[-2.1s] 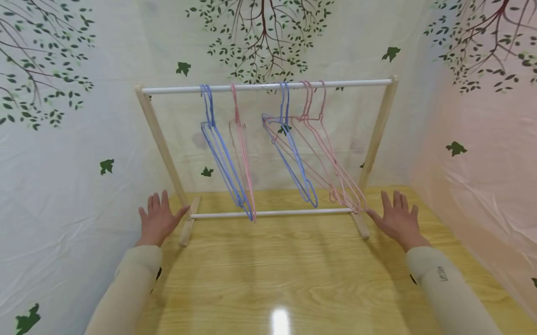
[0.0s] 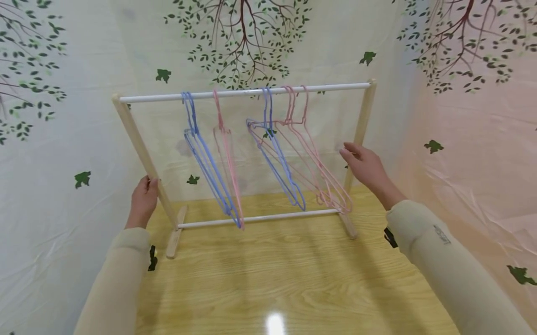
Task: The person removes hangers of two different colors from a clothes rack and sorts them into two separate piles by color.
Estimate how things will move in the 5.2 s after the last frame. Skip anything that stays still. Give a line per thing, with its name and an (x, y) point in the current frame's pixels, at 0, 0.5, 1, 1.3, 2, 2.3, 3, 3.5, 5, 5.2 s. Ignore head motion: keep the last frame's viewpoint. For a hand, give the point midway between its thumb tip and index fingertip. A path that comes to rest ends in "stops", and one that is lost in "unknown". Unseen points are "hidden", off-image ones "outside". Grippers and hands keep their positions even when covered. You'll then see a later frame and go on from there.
pink wire hanger: (312, 155) (312, 155) (312, 155) (311, 154) (316, 152) (322, 149) (336, 140) (354, 153) (358, 256) (352, 260)
right hand: (343, 146) (328, 137) (316, 137) (313, 141) (321, 138) (326, 134) (346, 131) (366, 146) (370, 245) (364, 250)

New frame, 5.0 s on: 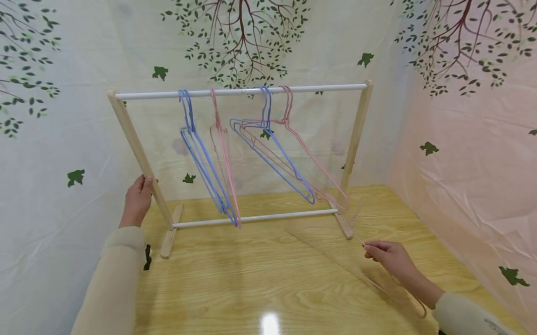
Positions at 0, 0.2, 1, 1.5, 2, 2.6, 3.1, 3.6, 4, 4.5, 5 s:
pink wire hanger: (354, 256) (348, 260) (326, 259) stops
pink wire hanger with small hooks: (293, 153) (293, 153) (293, 153) (293, 153) (293, 153) (293, 153) (293, 153) (293, 153) (296, 153) (304, 152) (314, 144)
right hand: (366, 245) (359, 250) (345, 251) (347, 250) (353, 234) (358, 184) (338, 157) (318, 157) (316, 160) (325, 156) (339, 149)

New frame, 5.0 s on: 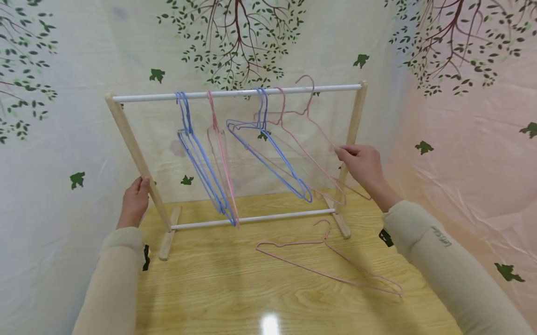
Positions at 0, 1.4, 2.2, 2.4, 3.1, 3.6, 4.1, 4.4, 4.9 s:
pink wire hanger with small hooks: (310, 144) (357, 183) (355, 235) (350, 240) (336, 255) (336, 256) (333, 259) stops
right hand: (336, 149) (388, 193) (386, 240) (383, 247) (373, 263) (372, 261) (366, 262) (365, 259) (369, 244)

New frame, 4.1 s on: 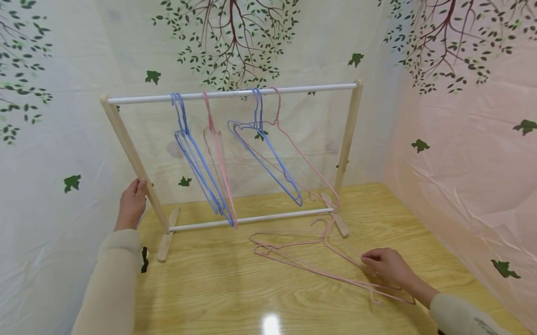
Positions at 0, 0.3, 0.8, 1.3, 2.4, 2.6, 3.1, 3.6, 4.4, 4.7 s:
pink wire hanger with small hooks: (284, 154) (284, 154) (284, 154) (284, 154) (284, 154) (284, 154) (285, 154) (293, 147) (328, 155) (339, 178)
right hand: (362, 260) (361, 257) (365, 242) (361, 198) (324, 157) (312, 158) (305, 159) (316, 151) (358, 165) (371, 186)

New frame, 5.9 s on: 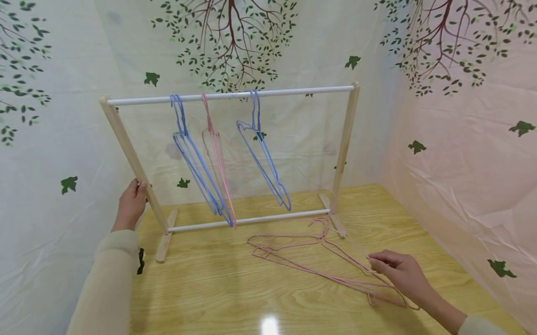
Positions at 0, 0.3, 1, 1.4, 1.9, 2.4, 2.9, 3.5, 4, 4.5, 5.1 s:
pink wire hanger with small hooks: (335, 249) (328, 256) (323, 260) stops
blue wire hanger: (264, 159) (264, 159) (264, 159) (264, 159) (264, 159) (264, 159) (264, 159) (264, 160) (268, 158) (277, 150) (307, 151)
right hand: (370, 261) (364, 259) (358, 254) (358, 247) (343, 215) (310, 177) (281, 154) (269, 154) (272, 155) (286, 149) (323, 156)

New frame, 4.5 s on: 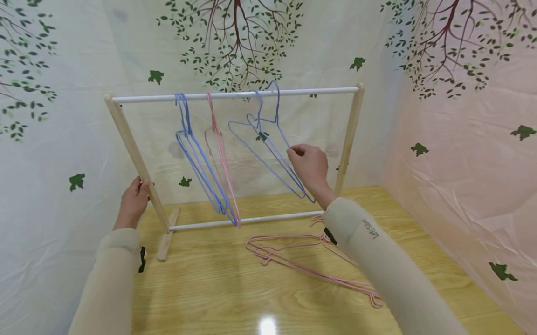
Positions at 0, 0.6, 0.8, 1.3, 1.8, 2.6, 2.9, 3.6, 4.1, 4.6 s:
blue wire hanger: (281, 151) (311, 152) (321, 164) (336, 205) (339, 238) (285, 282) (262, 280) (222, 283) (217, 285) (217, 285)
right hand: (290, 149) (327, 157) (339, 169) (354, 211) (360, 250) (309, 285) (284, 285) (246, 281) (243, 278) (263, 255)

